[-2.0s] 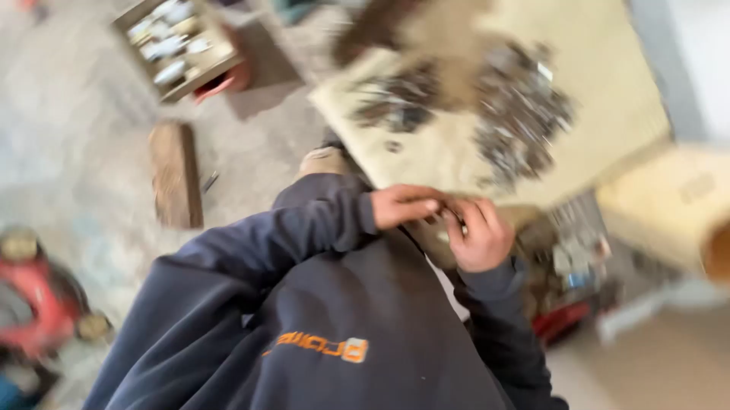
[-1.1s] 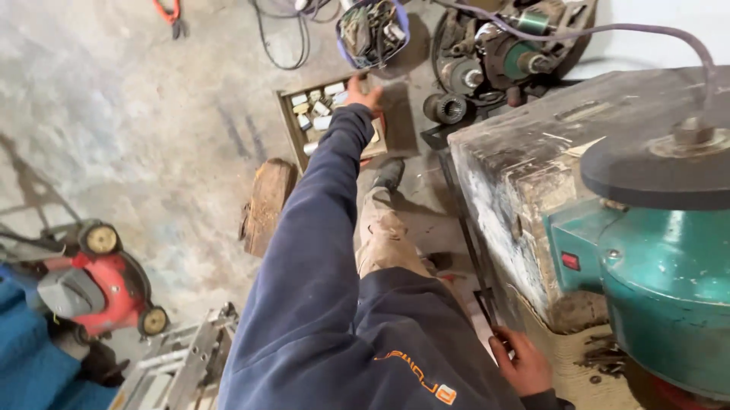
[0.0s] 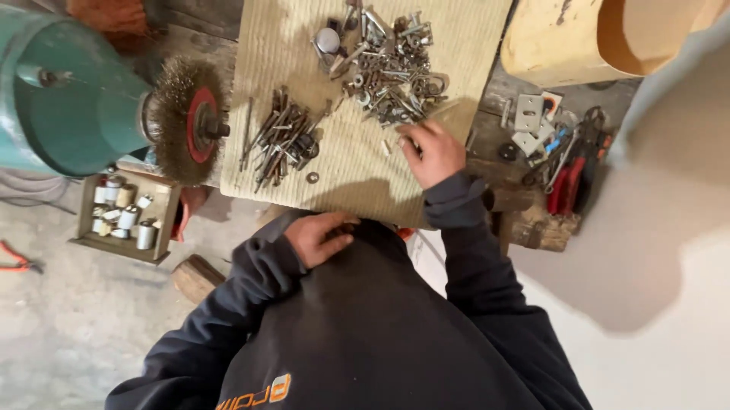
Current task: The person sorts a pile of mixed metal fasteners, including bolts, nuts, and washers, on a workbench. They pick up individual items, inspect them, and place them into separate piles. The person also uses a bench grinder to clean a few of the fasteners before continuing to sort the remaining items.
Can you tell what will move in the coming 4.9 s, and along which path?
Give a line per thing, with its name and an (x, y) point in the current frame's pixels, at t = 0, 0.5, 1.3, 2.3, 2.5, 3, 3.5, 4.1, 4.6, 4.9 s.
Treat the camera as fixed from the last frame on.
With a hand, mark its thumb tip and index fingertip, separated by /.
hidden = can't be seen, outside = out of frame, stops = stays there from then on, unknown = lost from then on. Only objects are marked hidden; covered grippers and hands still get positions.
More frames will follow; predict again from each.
thin steel screw: hidden hidden hidden hidden hidden (352, 147) (292, 153) hidden hidden hidden
small dark screw: hidden hidden hidden hidden hidden hidden hidden (364, 100) (354, 172) (278, 168)
left hand: (347, 241)/(355, 222) (336, 225)/(346, 207) (318, 183)/(323, 173) (298, 167)/(294, 148) (318, 187)/(323, 168) (335, 183)/(325, 148) (286, 164)/(282, 156) (290, 171)/(292, 157) (328, 180)/(339, 161) (287, 159)/(284, 147)
right hand: (402, 140)/(399, 130) (403, 103)/(392, 97) (329, 183)/(327, 175) (374, 67)/(369, 51) (379, 59)/(370, 53) (373, 145)/(369, 136) (380, 150)/(380, 137) (358, 107)/(359, 91) (357, 180)/(355, 169) (398, 162)/(401, 152)

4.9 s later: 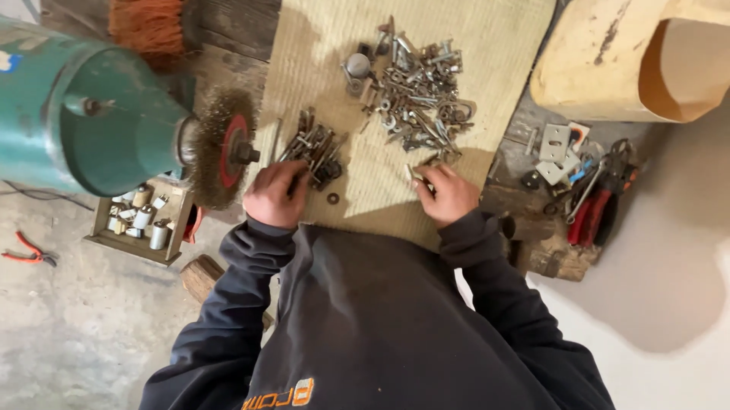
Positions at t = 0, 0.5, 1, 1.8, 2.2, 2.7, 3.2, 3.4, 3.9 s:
screw with white wall plug: (411, 173) (419, 187) (408, 225) (409, 245) (406, 234) hidden hidden hidden hidden
short steel screw: hidden hidden hidden hidden hidden hidden (457, 161) (458, 164) (401, 199)
left hand: (303, 174)/(301, 163) (310, 184)/(310, 169) (391, 227)/(393, 215) (392, 245)/(392, 234) (393, 241)/(390, 227) (313, 176)/(309, 171) (324, 182)/(315, 173) (359, 199)/(360, 191) (391, 212)/(401, 184)
right hand: (413, 182)/(416, 171) (408, 182)/(412, 177) (415, 232)/(415, 222) (398, 249)/(407, 239) (396, 235)/(402, 227) (388, 225)/(387, 205) (446, 173)/(462, 150) (447, 173)/(466, 149) (404, 208)/(407, 186)

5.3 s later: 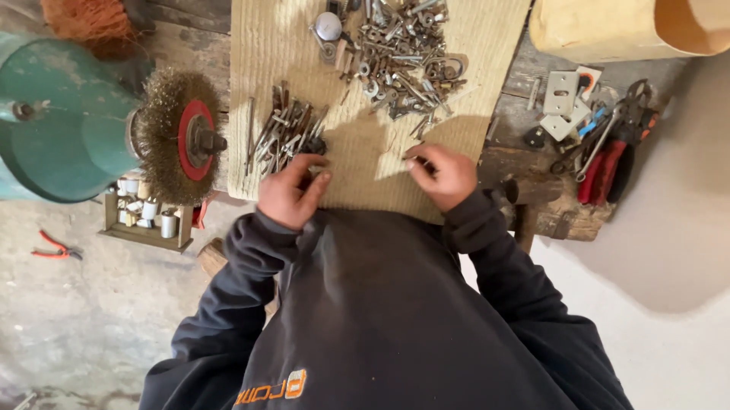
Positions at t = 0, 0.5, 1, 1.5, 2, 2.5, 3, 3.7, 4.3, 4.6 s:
small rusty screw: (415, 158) (415, 156) (408, 194) hidden hidden hidden hidden hidden hidden hidden
long silver bolt: hidden hidden hidden hidden hidden hidden hidden (471, 8) (407, 67) (279, 99)
left hand: (327, 172)/(325, 163) (301, 156)/(288, 133) (400, 203)/(399, 185) (269, 220)/(274, 214) (254, 251)/(257, 246) (216, 281)/(218, 276) (312, 227)/(309, 224) (399, 166)/(409, 146) (364, 136)/(369, 115) (293, 104)/(290, 84)
right hand: (404, 166)/(405, 158) (411, 156)/(416, 154) (421, 192)/(420, 189) (381, 178)/(377, 164) (392, 163)/(393, 158) unknown

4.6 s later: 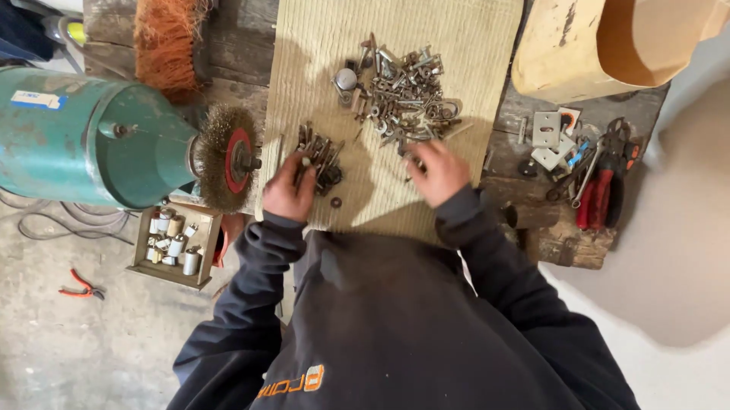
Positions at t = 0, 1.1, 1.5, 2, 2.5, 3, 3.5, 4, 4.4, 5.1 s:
left hand: (314, 170)/(312, 156) (392, 216)/(397, 205) (381, 197)/(389, 188) (383, 200)/(396, 195) (330, 177)/(330, 177) (315, 173)/(305, 152) (344, 197)/(352, 180) (342, 202)/(349, 192) (357, 203)/(364, 185) (354, 203)/(356, 185)
right hand: (404, 164)/(406, 152) (421, 215)/(416, 216) (400, 235)/(397, 233) (397, 225)/(394, 221) (385, 207)/(386, 202) (433, 157)/(448, 156) (367, 200)/(370, 188) (433, 162)/(437, 160) (377, 204)/(379, 192) (400, 188)/(403, 186)

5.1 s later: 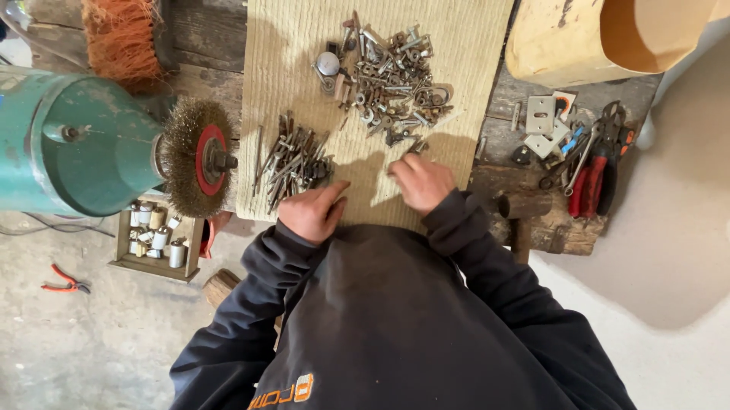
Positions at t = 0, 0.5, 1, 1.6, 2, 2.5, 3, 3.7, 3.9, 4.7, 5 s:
small black fitting: (392, 137) (401, 138) (493, 159) (543, 131) stops
bolt with nut: hidden hidden hidden hidden (407, 152) (396, 139) (403, 187) (285, 177) hidden hidden hidden
short silver bolt: hidden hidden hidden hidden hidden hidden hidden hidden (422, 169) (436, 165) (399, 184)
left hand: (342, 197)/(343, 178) (342, 197)/(343, 181) (369, 195)/(373, 181) (383, 145)/(393, 124) (383, 143)/(390, 134) (379, 144)/(395, 117) (394, 194)/(394, 182) (293, 187)/(293, 179) (289, 185)/(289, 175) (378, 154)/(385, 144) (374, 174)/(377, 165)
right hand: (393, 176)/(395, 173) (408, 146)/(406, 135) (486, 160)/(493, 152) (428, 168)/(434, 157) (403, 157)/(408, 144) (400, 148)/(410, 140) (407, 191)/(418, 175) (403, 172)/(411, 157) (409, 166)/(416, 152) (443, 159)/(433, 158) (409, 174)/(406, 174)

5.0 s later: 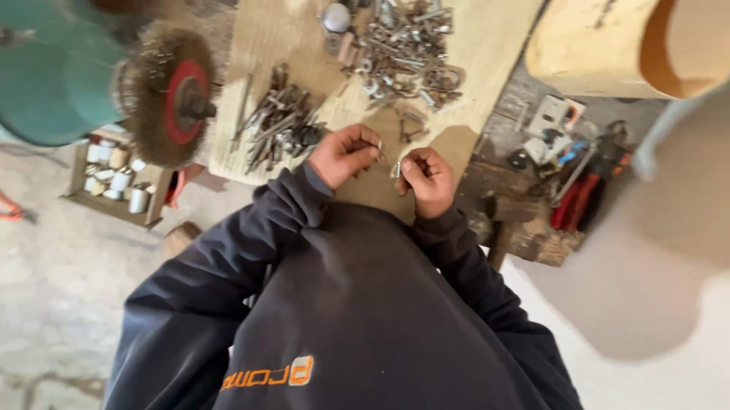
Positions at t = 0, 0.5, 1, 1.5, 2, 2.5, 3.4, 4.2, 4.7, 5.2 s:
short silver bolt: (397, 170) (334, 158) hidden hidden hidden hidden hidden hidden hidden hidden
small dark screw with nut: hidden hidden (409, 149) (380, 190) (383, 202) (381, 207) (386, 206) (391, 207) (389, 211) (378, 203)
left hand: (372, 154)/(377, 146) (338, 169)/(344, 151) (298, 142)/(303, 122) (376, 197)/(368, 189) (377, 209)/(373, 202) (374, 199)/(367, 221) (378, 204)/(374, 212) (388, 214)/(378, 210) (385, 215)/(383, 207) (372, 210)/(369, 205)
right hand: (409, 161)/(405, 161) (371, 164)/(369, 156) (408, 149)/(414, 145) (388, 194)/(395, 184) (388, 200)/(391, 201) (386, 209)/(394, 194) (384, 207)/(394, 198) (396, 199)/(400, 202) (397, 207)/(394, 216) (394, 194)/(385, 212)

